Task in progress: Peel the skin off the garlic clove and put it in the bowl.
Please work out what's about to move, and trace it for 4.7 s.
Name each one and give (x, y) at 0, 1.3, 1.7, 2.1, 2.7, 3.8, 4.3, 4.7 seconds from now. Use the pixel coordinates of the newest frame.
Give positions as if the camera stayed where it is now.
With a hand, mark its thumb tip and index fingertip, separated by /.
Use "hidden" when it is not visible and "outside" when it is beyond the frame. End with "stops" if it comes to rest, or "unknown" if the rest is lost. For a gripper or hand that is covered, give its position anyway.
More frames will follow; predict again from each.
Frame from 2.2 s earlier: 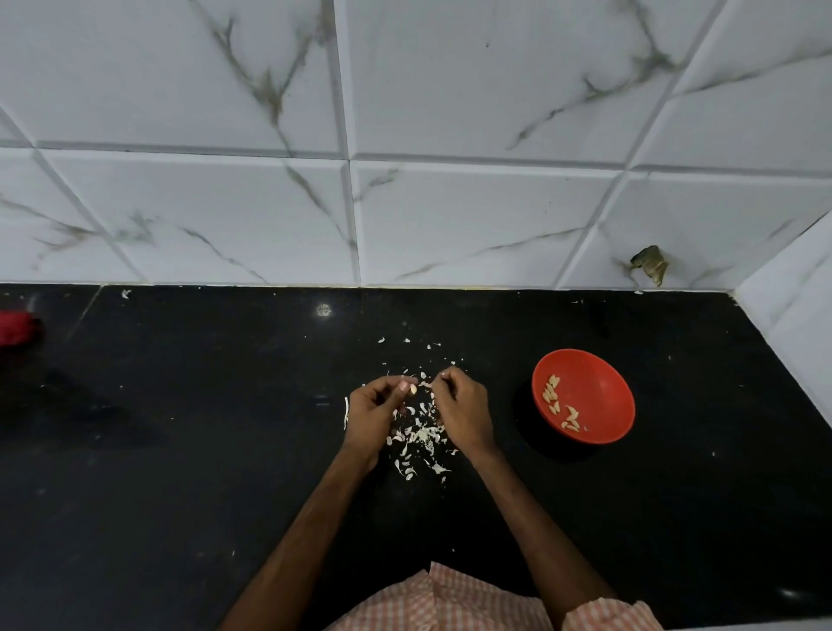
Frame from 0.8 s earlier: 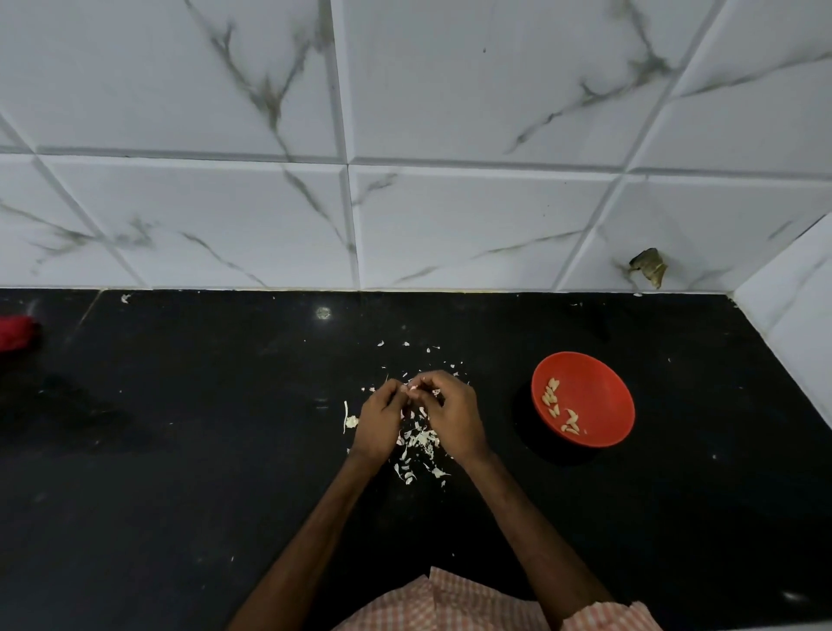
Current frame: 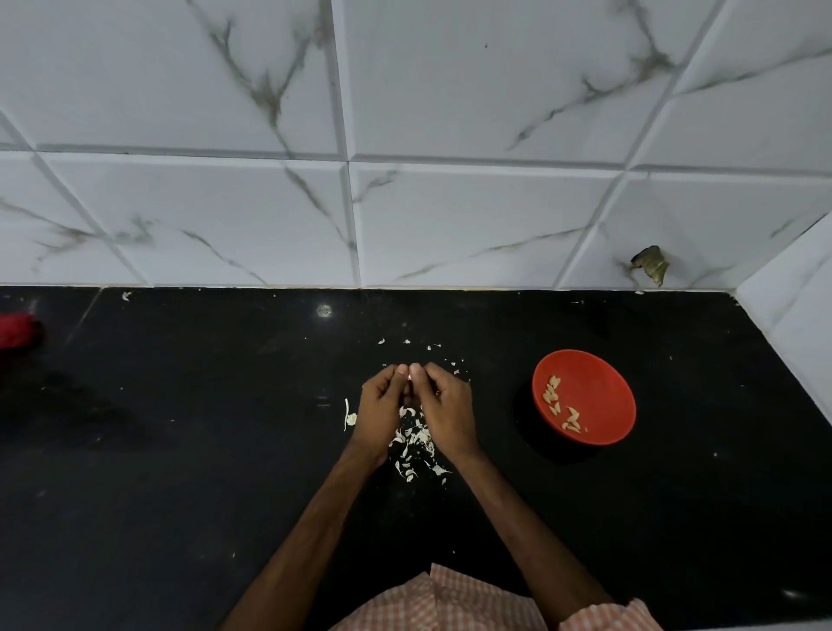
right hand: (414, 368)/(409, 388) (417, 383)/(427, 385) (417, 380)/(416, 396) (419, 372)/(414, 392) (405, 373)/(410, 380) (428, 365)/(420, 373) stops

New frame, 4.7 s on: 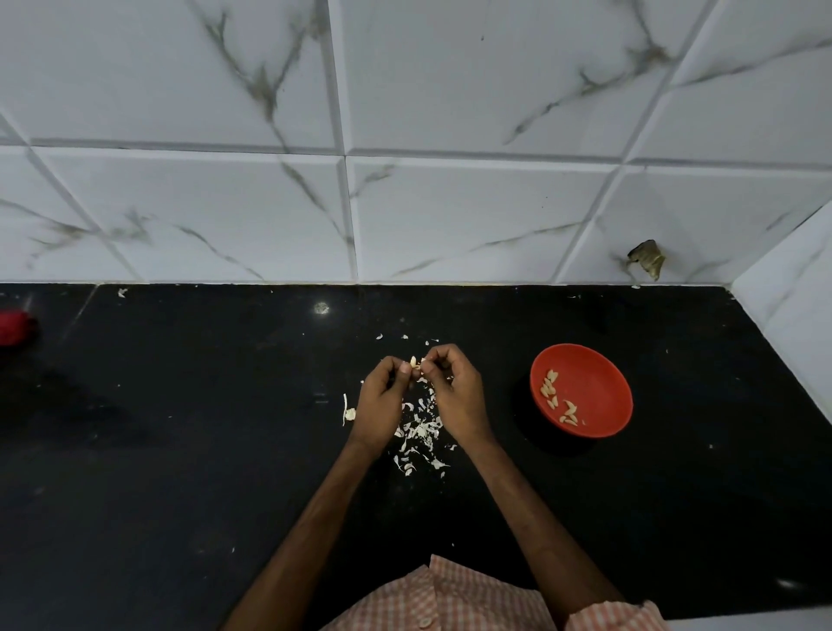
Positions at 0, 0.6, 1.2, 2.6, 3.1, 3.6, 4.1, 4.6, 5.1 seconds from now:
small garlic clove: (413, 363) (410, 362) (417, 370) (572, 400) hidden hidden hidden hidden hidden
left hand: (406, 366)/(414, 381) (402, 362)/(414, 379) (419, 372)/(421, 375) (492, 380)/(504, 403) (396, 418)/(401, 404) (392, 437)/(391, 435) (388, 421)/(385, 416) (387, 410)/(380, 408) (384, 412)/(382, 408)
right hand: (425, 364)/(424, 366) (433, 361)/(443, 378) (422, 363)/(414, 362) (609, 378)/(578, 367) (465, 393)/(453, 374) (430, 426)/(411, 413) (438, 410)/(432, 406) (424, 419)/(423, 418) (414, 459)/(400, 456)

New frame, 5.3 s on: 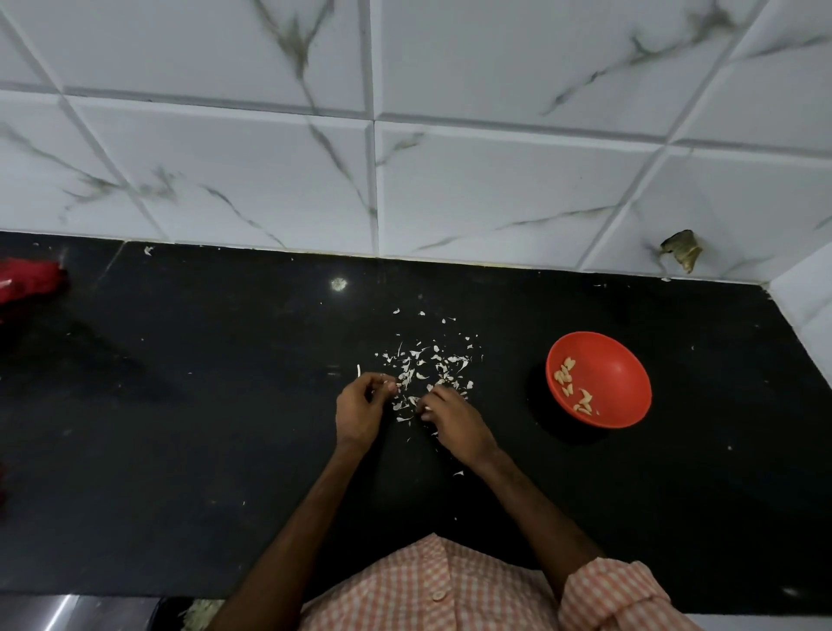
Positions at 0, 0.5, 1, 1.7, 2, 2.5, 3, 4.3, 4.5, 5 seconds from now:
small garlic clove: (391, 384) (408, 390) (416, 401) (415, 381) (420, 377) (422, 371) (429, 374) (419, 360) stops
left hand: (395, 387)/(395, 383) (412, 403)/(407, 391) (414, 403)/(412, 399) (414, 387)/(409, 387) (420, 384)/(415, 383) (414, 373)/(413, 372) (423, 377)/(422, 374) (419, 369)/(426, 375) (421, 371)/(432, 373) (426, 360)/(431, 373)
right hand: (426, 415)/(417, 408) (417, 385)/(416, 388) (422, 398)/(417, 401) (418, 386)/(416, 389) (423, 383)/(425, 388) (427, 373)/(422, 376) (428, 375)/(429, 378) (424, 363)/(424, 364) (424, 364)/(422, 364) (438, 345)/(430, 369)

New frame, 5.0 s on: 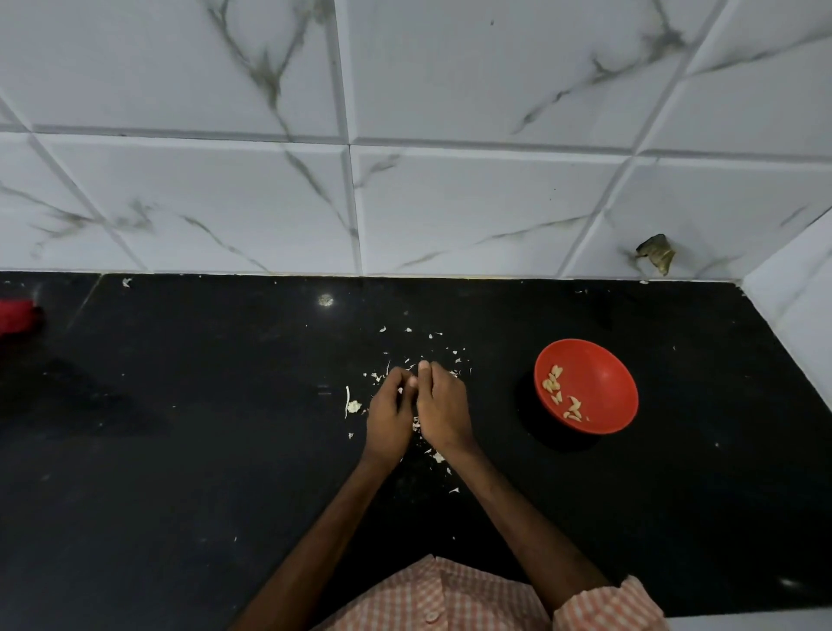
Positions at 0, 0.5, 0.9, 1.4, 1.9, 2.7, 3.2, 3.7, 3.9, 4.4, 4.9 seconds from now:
small garlic clove: (406, 384) (411, 385) (416, 378) (417, 376) (415, 378) (414, 380) (412, 378) (486, 389) (546, 383) hidden hidden
left hand: (414, 379)/(419, 392) (407, 392)/(403, 387) (410, 380)/(409, 373) (412, 379)/(413, 374) (410, 378)/(411, 379) (409, 386)/(408, 382) (411, 381)/(406, 383) (466, 377)/(469, 376) (458, 378)/(464, 384) (403, 421)/(405, 406) (402, 426)/(402, 415)
right hand: (425, 363)/(419, 388) (425, 383)/(421, 371) (424, 381)/(430, 368) (417, 384)/(427, 368) (426, 382)/(425, 363) (420, 381)/(431, 364) (425, 379)/(428, 367) (532, 362)/(484, 349) (593, 359)/(550, 343) (499, 379)/(487, 370) (444, 427)/(428, 417)

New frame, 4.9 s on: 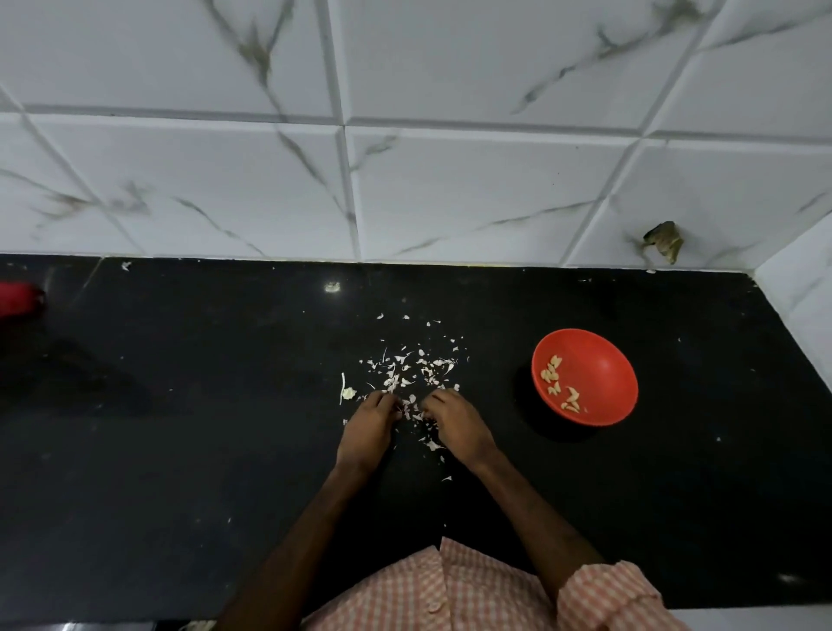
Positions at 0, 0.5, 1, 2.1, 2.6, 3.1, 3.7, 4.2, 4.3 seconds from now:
small garlic clove: hidden (374, 389) (386, 374) (416, 371) (413, 370) (408, 363) (411, 365) (405, 369) (403, 372)
left hand: (396, 414)/(397, 403) (375, 388)/(370, 391) (384, 383)/(384, 377) (411, 375)/(413, 373) (410, 373)/(401, 361) (404, 370)/(394, 358) (404, 365)/(408, 380) (409, 373)/(414, 386) (405, 380)/(413, 388)
right hand: (439, 415)/(422, 405) (409, 377)/(406, 373) (390, 378)/(389, 377) (419, 374)/(416, 367) (419, 374)/(414, 369) (412, 370)/(406, 361) (416, 367)/(412, 366) (413, 376)/(411, 373) (421, 387)/(410, 376)

